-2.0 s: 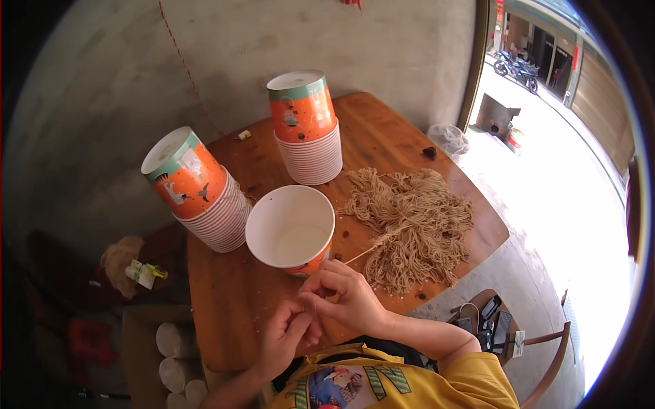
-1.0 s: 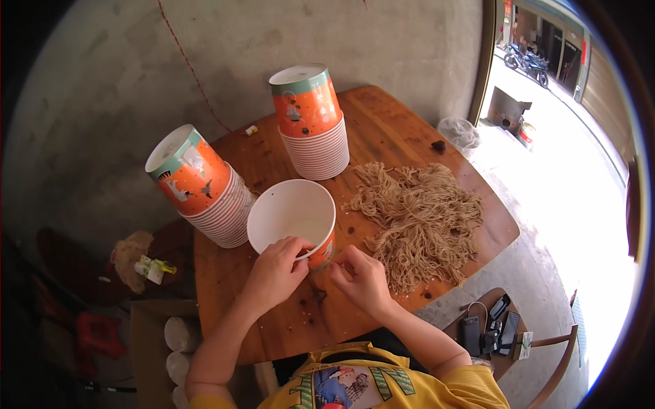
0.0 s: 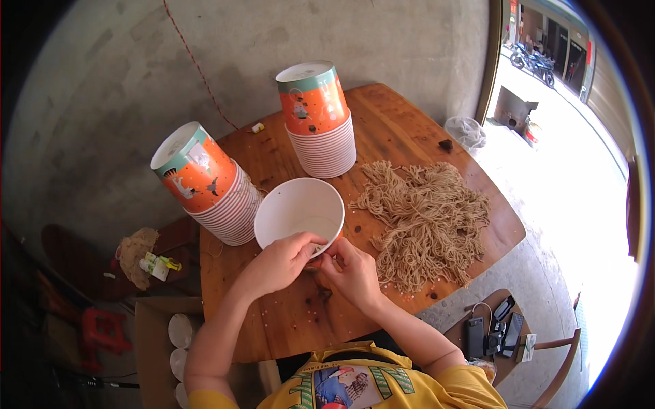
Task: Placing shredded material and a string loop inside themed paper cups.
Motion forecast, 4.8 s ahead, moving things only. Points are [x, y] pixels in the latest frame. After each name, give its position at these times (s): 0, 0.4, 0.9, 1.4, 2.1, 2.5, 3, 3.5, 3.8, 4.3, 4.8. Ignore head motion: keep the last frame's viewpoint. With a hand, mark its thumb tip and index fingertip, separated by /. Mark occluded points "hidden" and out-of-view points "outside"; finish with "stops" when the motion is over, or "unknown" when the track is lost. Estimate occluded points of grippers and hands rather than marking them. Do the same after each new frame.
orange paper cup with white interior: [300, 220] [295, 221] [291, 224] [293, 233] [297, 234] [298, 235] [301, 234] [299, 234] [303, 230] stops
piece of tan twine: [320, 253] [320, 251] [324, 251] [321, 249] [340, 235] [344, 219] [343, 237] stops
left hand: [316, 251]/[321, 243] [315, 238]/[314, 242] [324, 234]/[325, 236] [338, 243]/[339, 241] [340, 236]/[345, 238] [341, 234]/[347, 239] [340, 230]/[346, 232] [339, 239]/[337, 228] [339, 244]/[339, 227] [337, 242]/[335, 235] [337, 241]/[333, 234]
right hand: [323, 257]/[331, 254] [326, 260]/[333, 257] [326, 262]/[330, 260] [315, 239]/[319, 247] [333, 223]/[330, 225] [349, 221]/[347, 219] [340, 249]/[345, 235] [347, 241]/[351, 230] [345, 243]/[352, 236] stops

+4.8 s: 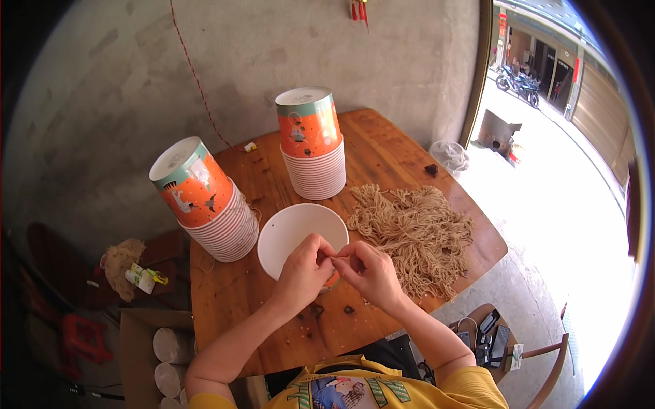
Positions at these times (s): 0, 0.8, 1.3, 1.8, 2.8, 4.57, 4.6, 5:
orange paper cup with white interior: [302, 246] [301, 247] [302, 247] [302, 247] [304, 244] [299, 253] [301, 252] [310, 266]
piece of tan twine: [339, 257] [341, 256] [342, 257] [344, 256] [351, 265] [293, 256] [294, 256] [329, 220]
left hand: [330, 259]/[327, 252] [338, 261]/[329, 244] [341, 261]/[335, 245] [340, 260]/[338, 252] [328, 266]/[323, 259] [294, 294]/[294, 286] [290, 294]/[291, 285] [264, 262]/[267, 256]
right hand: [339, 263]/[344, 256] [349, 261]/[350, 252] [346, 261]/[349, 257] [348, 258]/[352, 255] [365, 268]/[366, 262] [303, 241]/[306, 238] [304, 240]/[305, 237] [405, 193]/[396, 185]

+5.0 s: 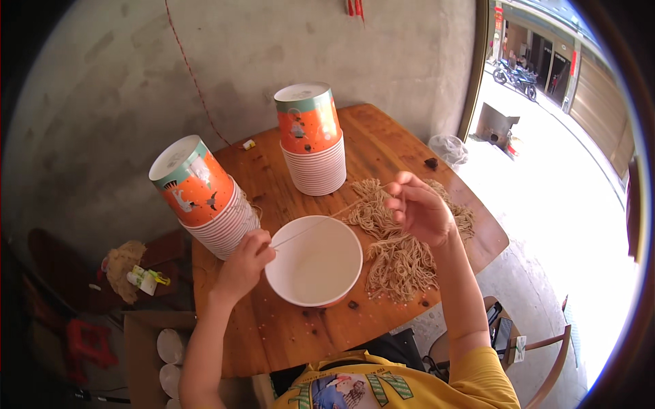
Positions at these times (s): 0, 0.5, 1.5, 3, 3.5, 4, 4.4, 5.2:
orange paper cup with white interior: [313, 262] [311, 250] [311, 250] [304, 248] stops
piece of tan twine: [333, 216] [345, 232] [366, 241] [317, 244] [323, 247] [332, 250] [330, 250] [353, 242]
left hand: [268, 259]/[270, 253] [332, 256]/[331, 235] [353, 235]/[369, 219] [319, 277]/[323, 255] [325, 276]/[328, 259] [326, 261]/[322, 262] [329, 246]/[328, 249] [350, 274]/[346, 271]
right hand: [407, 187]/[398, 179] [378, 222]/[368, 219] [368, 227]/[366, 227] [333, 271]/[342, 268] [334, 273]/[340, 269] [347, 273]/[350, 264] [345, 257]/[345, 250] [373, 243]/[370, 240]

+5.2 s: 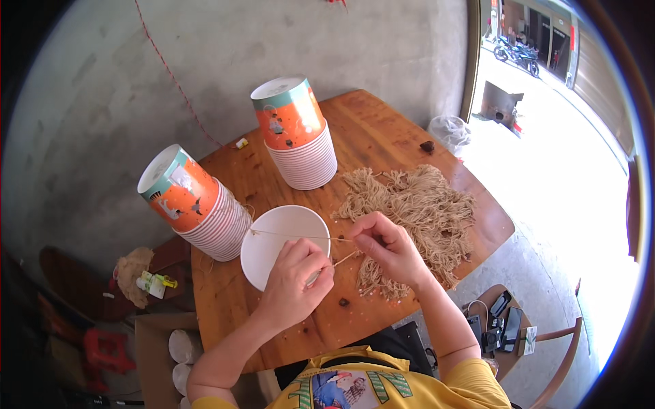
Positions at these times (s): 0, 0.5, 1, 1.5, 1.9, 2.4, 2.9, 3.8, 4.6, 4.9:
piece of tan twine: [333, 239] [322, 246] [310, 241] [312, 245] [331, 247] [333, 228] [322, 221] stops
left hand: [331, 273]/[326, 270] [322, 263]/[318, 246] [324, 254]/[320, 249] [292, 262]/[288, 260] [302, 252]/[298, 247] [310, 241]/[311, 234] [329, 249]/[326, 266] [316, 278]/[315, 263] [309, 276]/[317, 259] [308, 271]/[316, 258]
right hand: [355, 239]/[352, 236] [334, 246]/[331, 238] [323, 244]/[320, 234] [332, 248]/[329, 240] [356, 234]/[350, 223] [340, 245]/[342, 247] [337, 259]/[338, 257] [335, 273]/[342, 271] [324, 277]/[332, 274] [324, 275]/[331, 272]

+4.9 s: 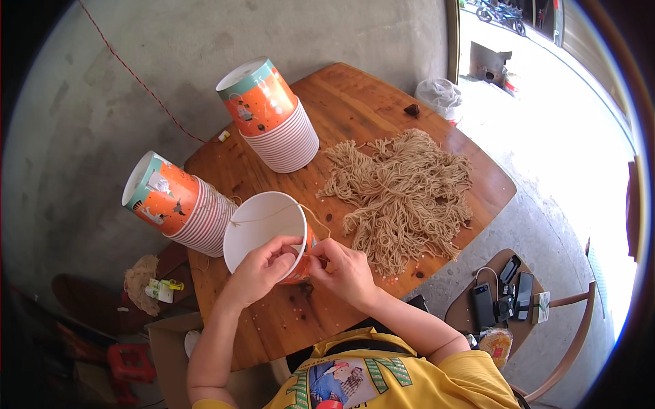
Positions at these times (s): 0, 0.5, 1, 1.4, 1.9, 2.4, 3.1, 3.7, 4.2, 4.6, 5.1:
piece of tan twine: [304, 207] [306, 207] [301, 202] [298, 223] [324, 238] [306, 231] [302, 218] [314, 238] [322, 238] [317, 240] [315, 238]
left hand: [295, 257]/[303, 242] [300, 252]/[300, 255] [289, 229]/[287, 229] [304, 244]/[305, 226] [311, 230]/[314, 228] [321, 244]/[327, 240] [318, 242]/[329, 242] [314, 236]/[323, 234] [316, 244]/[315, 229] [314, 245]/[311, 233] [312, 251]/[305, 245]
right hand: [312, 259]/[320, 255] [311, 257]/[317, 254] [304, 241]/[306, 228] [295, 232]/[297, 234] [331, 237]/[333, 230] [303, 232]/[297, 226] [320, 230]/[320, 219] [318, 260]/[315, 252] [322, 242]/[324, 231] [325, 245]/[331, 237] [328, 256]/[325, 247]

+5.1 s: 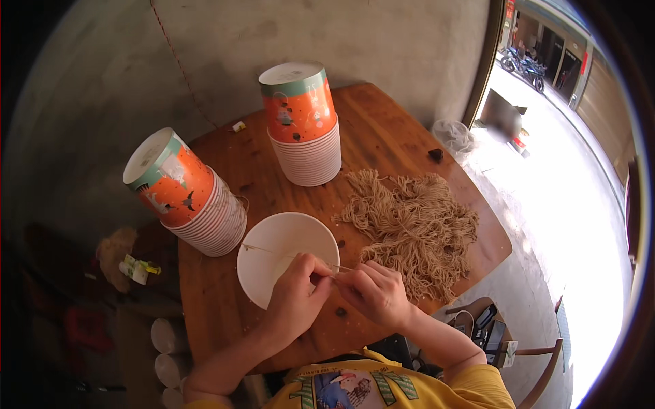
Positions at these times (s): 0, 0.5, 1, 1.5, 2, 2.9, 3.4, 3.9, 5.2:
orange paper cup with white interior: [288, 262] [288, 262] [288, 262] [288, 262] [288, 262] [288, 262] [288, 262] [293, 260] [301, 260]
piece of tan twine: [336, 267] [335, 264] [332, 259] [338, 272] [335, 270] [330, 265] [331, 269] [331, 261] [304, 276]
left hand: [330, 279]/[324, 273] [328, 277]/[320, 261] [330, 273]/[322, 253] [331, 274]/[322, 258] [335, 279]/[331, 257] [328, 278]/[323, 277] [322, 276]/[319, 273] [321, 275]/[314, 272] [300, 284]/[293, 285]
right hand: [344, 286]/[345, 279] [339, 274]/[344, 271] [350, 275]/[347, 265] [348, 269]/[344, 267] [341, 276]/[346, 272] [345, 283]/[348, 273] [345, 281]/[349, 277] [355, 283]/[359, 277] [314, 277]/[313, 272]

